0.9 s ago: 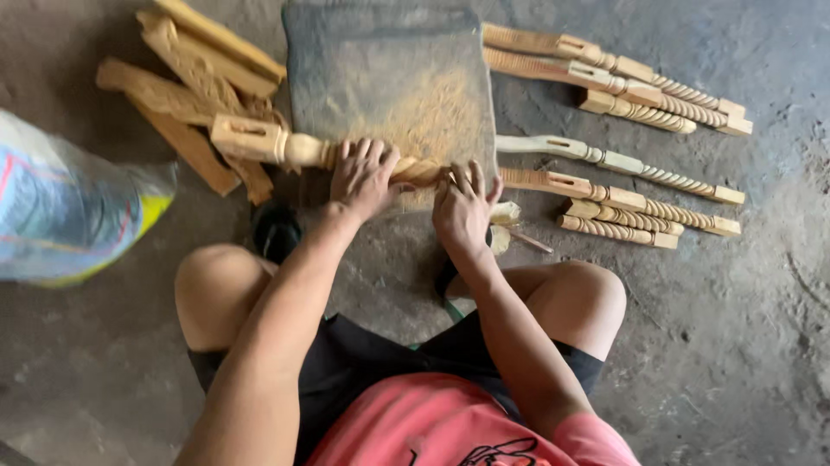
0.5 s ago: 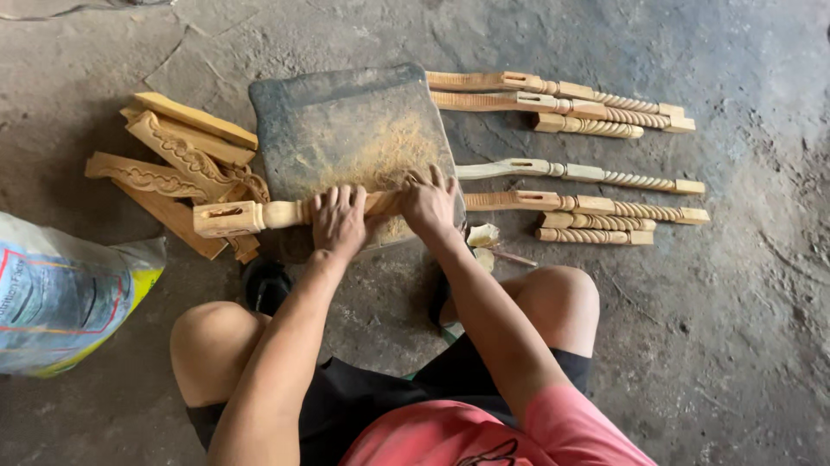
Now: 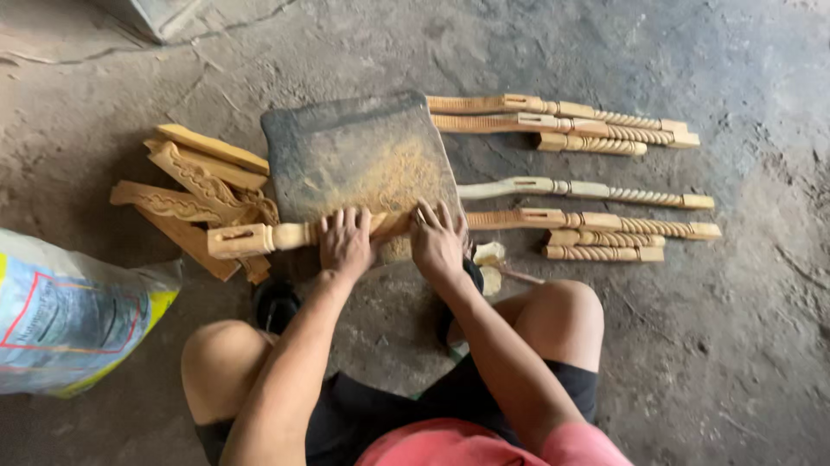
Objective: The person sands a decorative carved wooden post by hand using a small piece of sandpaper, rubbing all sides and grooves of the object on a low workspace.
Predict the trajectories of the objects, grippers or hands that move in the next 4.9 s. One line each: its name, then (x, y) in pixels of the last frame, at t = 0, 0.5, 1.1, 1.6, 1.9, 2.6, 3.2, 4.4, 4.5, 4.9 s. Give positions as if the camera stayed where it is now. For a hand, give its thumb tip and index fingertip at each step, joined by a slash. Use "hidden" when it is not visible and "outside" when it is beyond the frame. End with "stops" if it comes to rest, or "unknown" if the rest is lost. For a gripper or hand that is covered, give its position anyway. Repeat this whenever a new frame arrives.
small piece of sandpaper: (421, 214) (417, 202) (420, 211) (409, 199) (409, 201) (414, 204) (425, 210) hidden hidden hidden
left hand: (369, 235)/(363, 211) (363, 220)/(366, 203) (358, 228)/(362, 210) (362, 224)/(365, 208) (364, 224)/(367, 208) (362, 231)/(368, 210) (376, 236)/(366, 204) (350, 350)/(275, 310) (340, 358)/(258, 318) (361, 331)/(291, 300)
right hand: (417, 232)/(412, 213) (415, 213)/(415, 202) (415, 214)/(413, 202) (414, 209)/(416, 217) (414, 200)/(412, 200) (411, 204)/(410, 199) (425, 218)/(422, 206) (393, 233)/(401, 211) (407, 231)/(413, 219) (430, 227)/(432, 209)

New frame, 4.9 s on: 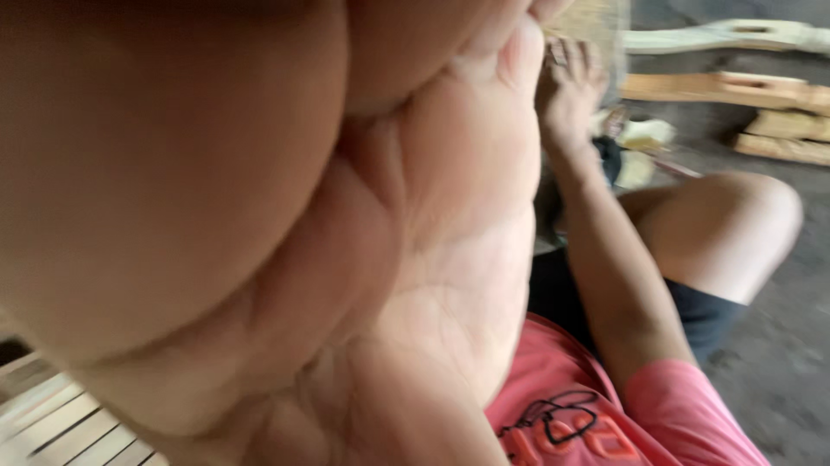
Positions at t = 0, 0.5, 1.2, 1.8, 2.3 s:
spiral-carved wooden post with slotted square end: hidden (413, 54) (425, 69) stops
small piece of sandpaper: hidden (540, 49) (540, 21) (551, 42) (571, 38)
left hand: (414, 156)/(326, 92) (505, 90)/(427, 26) (461, 68)/(477, 38) (471, 78)/(478, 41) (473, 78)/(483, 37)
right hand: (547, 67)/(557, 41) (540, 62)/(545, 35) (534, 24)/(535, 23) (544, 56)/(541, 42) (576, 33)/(577, 23)

